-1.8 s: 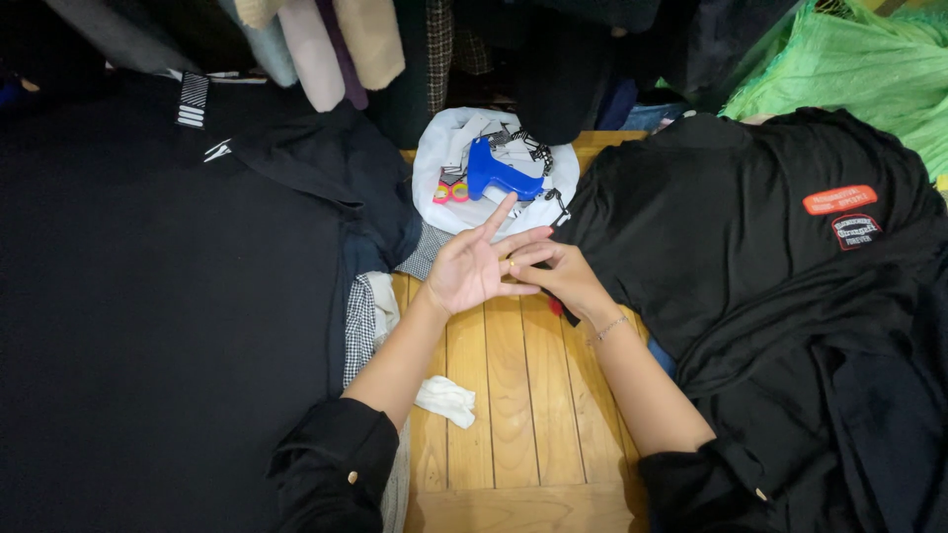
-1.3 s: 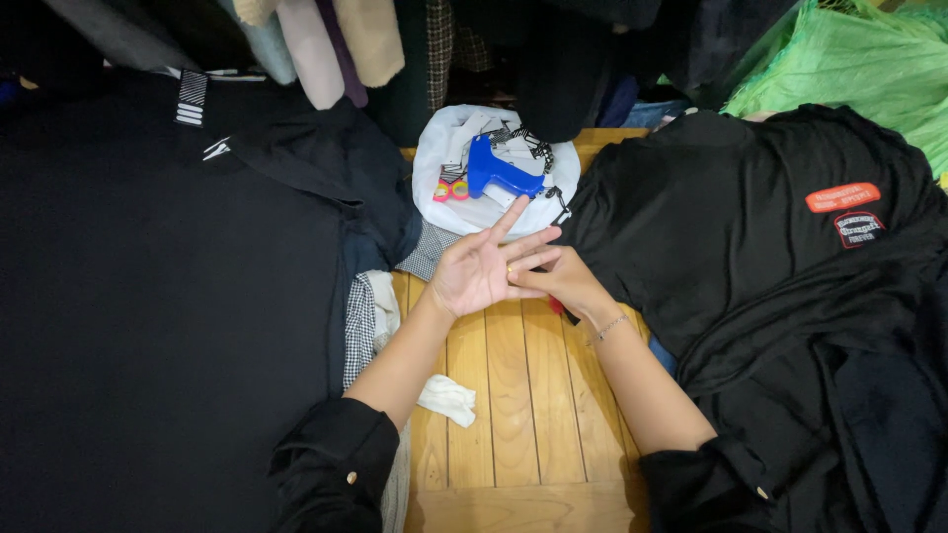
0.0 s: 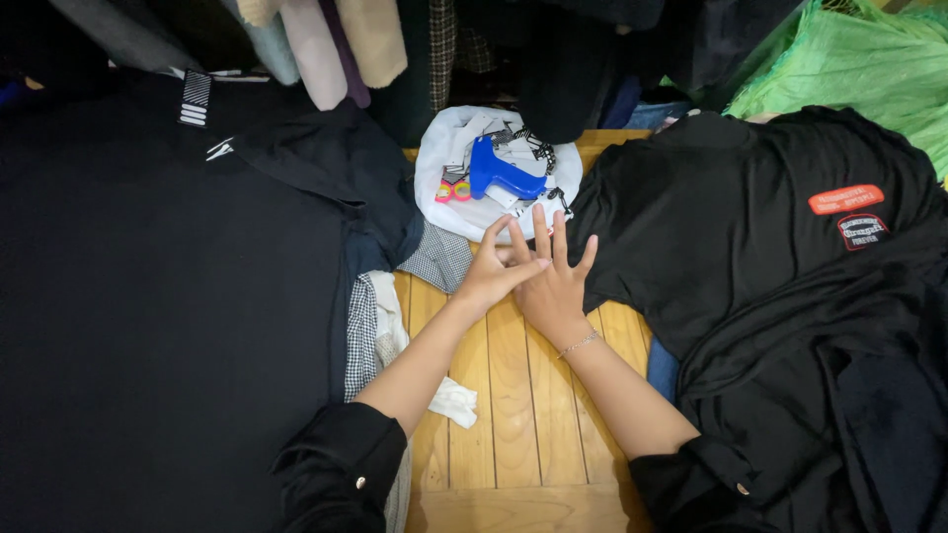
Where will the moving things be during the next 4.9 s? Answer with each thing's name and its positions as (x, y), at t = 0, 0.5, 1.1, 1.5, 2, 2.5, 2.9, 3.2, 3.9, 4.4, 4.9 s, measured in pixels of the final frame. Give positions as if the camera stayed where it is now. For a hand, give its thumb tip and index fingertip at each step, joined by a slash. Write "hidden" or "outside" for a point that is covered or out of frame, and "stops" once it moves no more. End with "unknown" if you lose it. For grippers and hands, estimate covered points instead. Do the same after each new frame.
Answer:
black T-shirt with orange patch: (767, 258) (767, 258) (767, 258) (767, 258) (767, 258) (767, 258) (767, 258) (767, 258) (784, 223) (786, 223) (769, 229)
left hand: (545, 264)/(507, 217) (545, 261)/(506, 221) (513, 265)/(518, 218) (515, 265)/(522, 218) (544, 274)/(554, 217) (734, 248)/(732, 209) (768, 200)/(752, 164) (776, 152)/(752, 126) (712, 124)/(704, 95) (713, 133)/(720, 124) (705, 148)/(710, 115)
right hand: (521, 254)/(508, 218) (516, 254)/(505, 220) (521, 265)/(535, 217) (524, 267)/(530, 218) (566, 241)/(568, 200) (782, 205)/(816, 178) (808, 191)/(843, 169) (836, 148)/(869, 132) (854, 131)/(893, 118) (864, 137)/(883, 123) (845, 156)/(856, 140)

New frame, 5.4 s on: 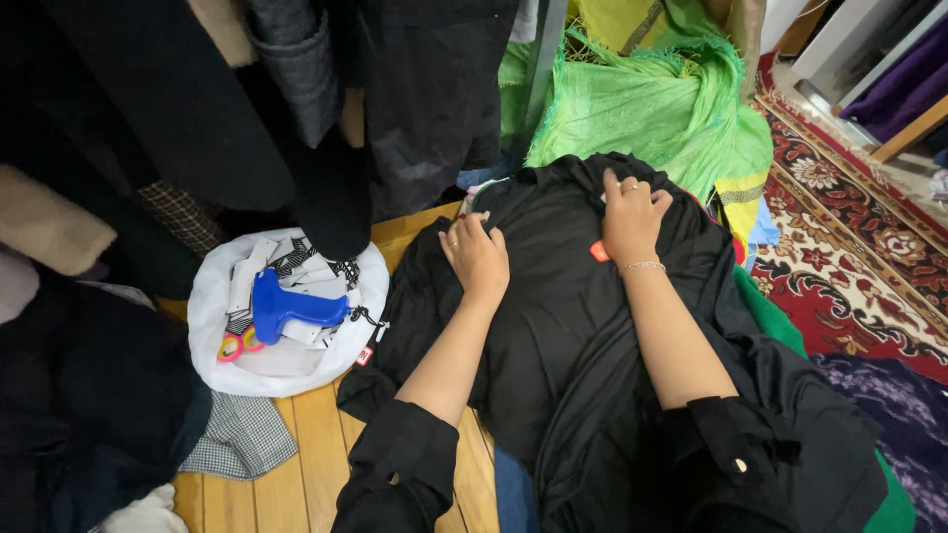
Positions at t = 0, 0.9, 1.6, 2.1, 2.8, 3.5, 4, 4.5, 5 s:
black T-shirt with orange patch: (563, 318) (593, 364) (612, 443) (595, 461) (408, 504) (357, 513) (434, 483) (432, 498) (416, 512)
left hand: (493, 227)/(483, 217) (483, 339)/(471, 327) (469, 394)/(479, 337) (446, 424)/(448, 399) (197, 481)/(203, 459) (188, 505)/(196, 473) outside/(201, 518) outside/(221, 522) outside
right hand: (616, 197)/(607, 172) (625, 262)/(617, 235) (539, 381)/(547, 382) (488, 448)/(482, 395) (271, 519)/(279, 499) (232, 456)/(271, 403) (465, 365)/(467, 340) (419, 411)/(427, 357) (287, 501)/(271, 487)

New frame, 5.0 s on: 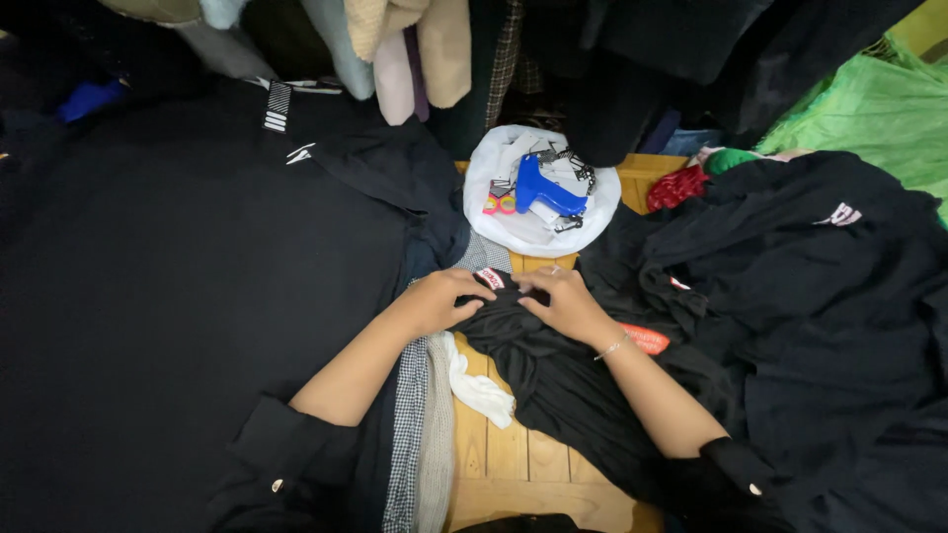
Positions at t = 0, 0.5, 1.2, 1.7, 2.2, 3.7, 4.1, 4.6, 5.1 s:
black T-shirt with orange patch: (585, 370) (576, 376) (577, 340) stops
blue tagging gun: (542, 190) (542, 190) (540, 187) (592, 188) (611, 227) (599, 250) stops
left hand: (478, 305)/(488, 301) (545, 289)/(546, 268) (531, 218)/(534, 204) (541, 231)/(545, 205) (538, 221)/(551, 208) (561, 232)/(572, 196) (534, 232)/(539, 226) (522, 260)/(523, 260) (530, 229)/(533, 231)
right hand: (524, 300)/(518, 285) (533, 284)/(548, 287) (561, 200)/(568, 165) (607, 190)/(599, 175) (611, 224)/(588, 200) (619, 233)/(592, 233) (612, 215)/(585, 205) (606, 222)/(578, 213) (611, 222)/(587, 210)

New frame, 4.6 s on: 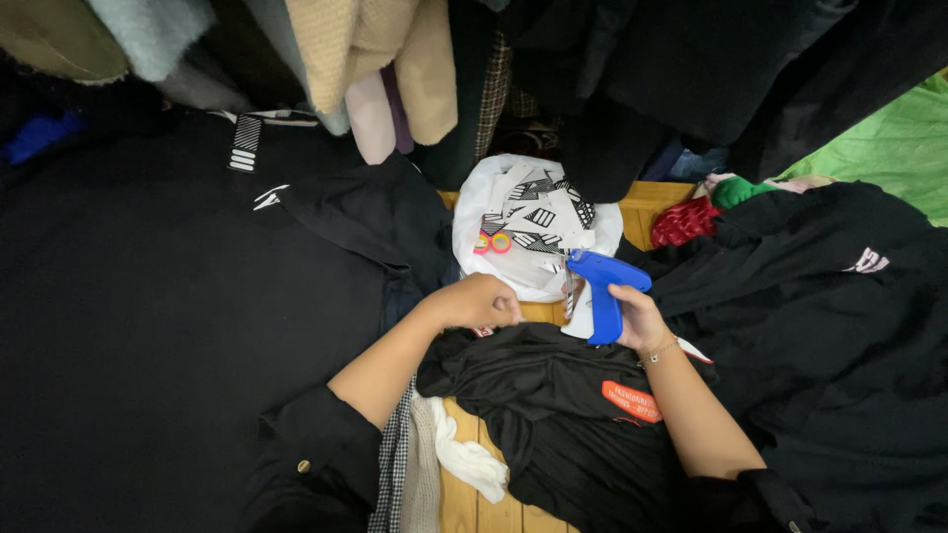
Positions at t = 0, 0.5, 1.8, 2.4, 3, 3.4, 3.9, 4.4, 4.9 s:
black T-shirt with orange patch: (570, 407) (570, 401) (557, 394) stops
left hand: (511, 320)/(513, 318) (520, 290)/(525, 288) (468, 293)/(460, 283) (479, 266)/(493, 260) (489, 258)/(495, 236) (493, 254)/(492, 238) (493, 261)/(502, 237) (491, 261)/(505, 237) (498, 265)/(501, 249)
right hand: (605, 281)/(575, 266) (611, 281)/(585, 263) (596, 290)/(568, 278) (595, 288)/(567, 280) stops

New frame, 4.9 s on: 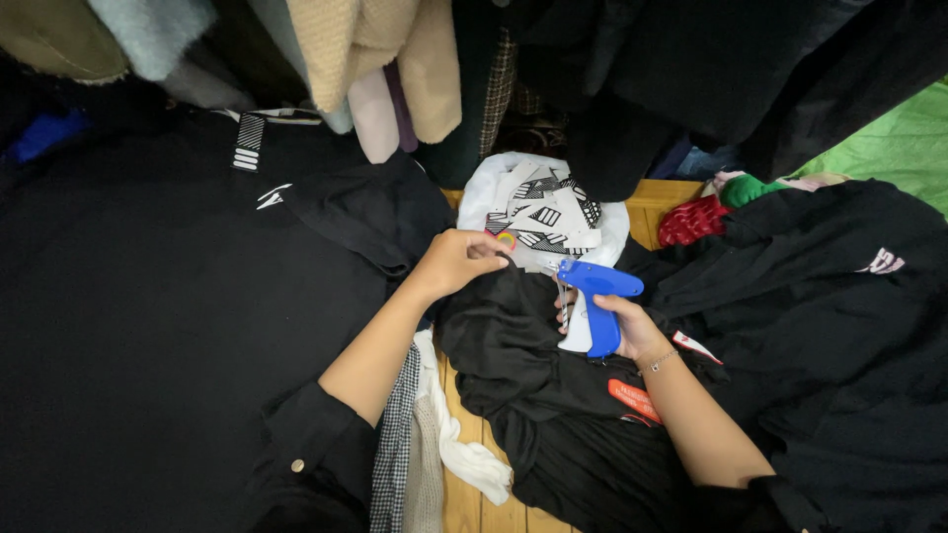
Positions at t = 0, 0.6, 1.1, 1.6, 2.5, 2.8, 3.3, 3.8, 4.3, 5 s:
black T-shirt with orange patch: (555, 394) (553, 393) (553, 391) (551, 385) (553, 381) (553, 373) stops
blue tagging gun: (597, 299) (598, 297) (598, 297) (596, 292) (589, 297) (592, 288) stops
black-and-white striped paper tag: (564, 303) (565, 302) (567, 302) (566, 299) (556, 288) (561, 274) (565, 277) (568, 270) (560, 278) (560, 269)
left hand: (501, 267)/(504, 251) (505, 254)/(512, 247) (509, 257)/(520, 239) (499, 255)/(508, 237) (530, 267)/(538, 247) (529, 253)/(534, 254) (534, 264)/(538, 261) (527, 255)/(539, 247) (534, 250)/(538, 248) (525, 253)/(530, 258)
right hand: (597, 293)/(568, 287) (599, 294)/(570, 288) (597, 291)/(567, 284) (598, 290)/(566, 277) (598, 296)/(551, 281) (611, 279)/(554, 267) (613, 281)/(551, 259) (617, 275)/(558, 251) (611, 276)/(549, 270) (612, 274)/(551, 254)

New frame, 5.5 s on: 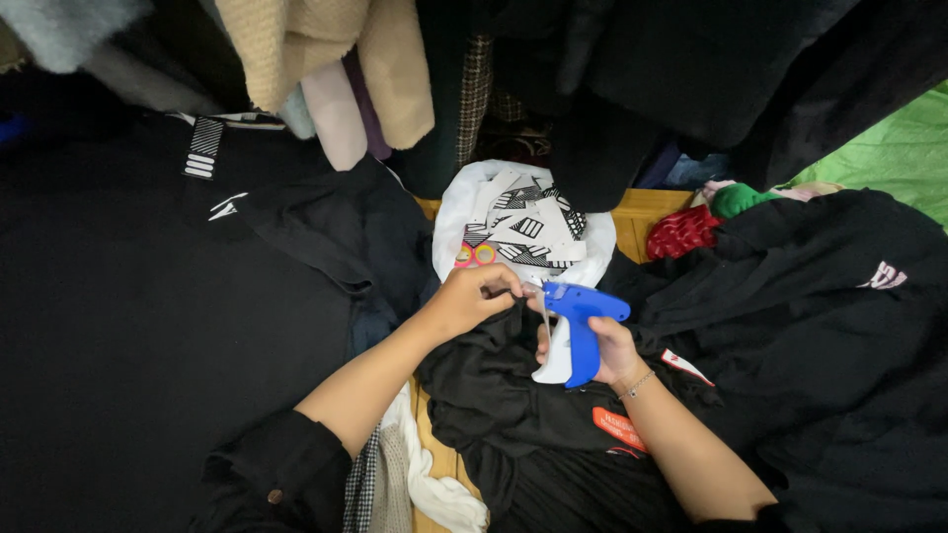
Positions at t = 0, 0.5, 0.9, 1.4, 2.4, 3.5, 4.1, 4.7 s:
black T-shirt with orange patch: (542, 422) (541, 423) (542, 423) (543, 423) (551, 428) (564, 466) (579, 513) (562, 525)
blue tagging gun: (581, 323) (575, 322) (583, 316) (585, 311) (612, 301) (603, 328) (575, 396) (591, 408)
black-and-white striped paper tag: (545, 315) (539, 317) (548, 305) (551, 299) (574, 373) (574, 373) hidden hidden
left hand: (511, 300)/(515, 292) (509, 305)/(504, 292) (506, 307)/(503, 295) (498, 312)/(534, 291) (528, 314)/(536, 297) (504, 355)/(500, 348) (501, 378)/(511, 361) (484, 371)/(506, 340)
right hand: (597, 318)/(534, 300) (584, 321)/(535, 303) (601, 309)/(539, 287) (604, 310)/(549, 286) (640, 280)/(588, 267) (604, 314)/(565, 297) (567, 382)/(534, 373) (577, 401)/(552, 400)

